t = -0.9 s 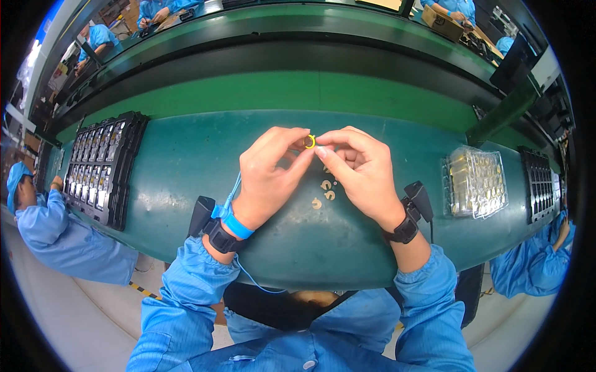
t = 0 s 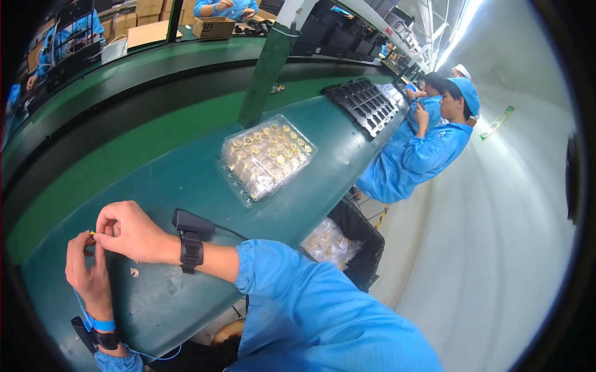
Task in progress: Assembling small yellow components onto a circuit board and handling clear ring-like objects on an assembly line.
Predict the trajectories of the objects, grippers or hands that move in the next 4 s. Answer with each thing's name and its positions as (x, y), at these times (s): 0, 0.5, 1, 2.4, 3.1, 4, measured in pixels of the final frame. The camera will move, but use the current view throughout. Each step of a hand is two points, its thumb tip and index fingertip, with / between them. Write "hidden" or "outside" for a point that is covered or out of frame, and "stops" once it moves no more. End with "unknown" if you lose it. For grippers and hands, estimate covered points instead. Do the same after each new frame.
small yellow ring component: (92, 233) (87, 234) (102, 229) (92, 219) hidden (121, 180)
left hand: (96, 242)/(87, 233) (86, 247)/(80, 232) (100, 238)/(97, 228) (82, 238)/(83, 227) unknown
right hand: (99, 238)/(105, 237) (91, 237)/(98, 234) (108, 229)/(108, 229) (98, 222)/(103, 220) unknown

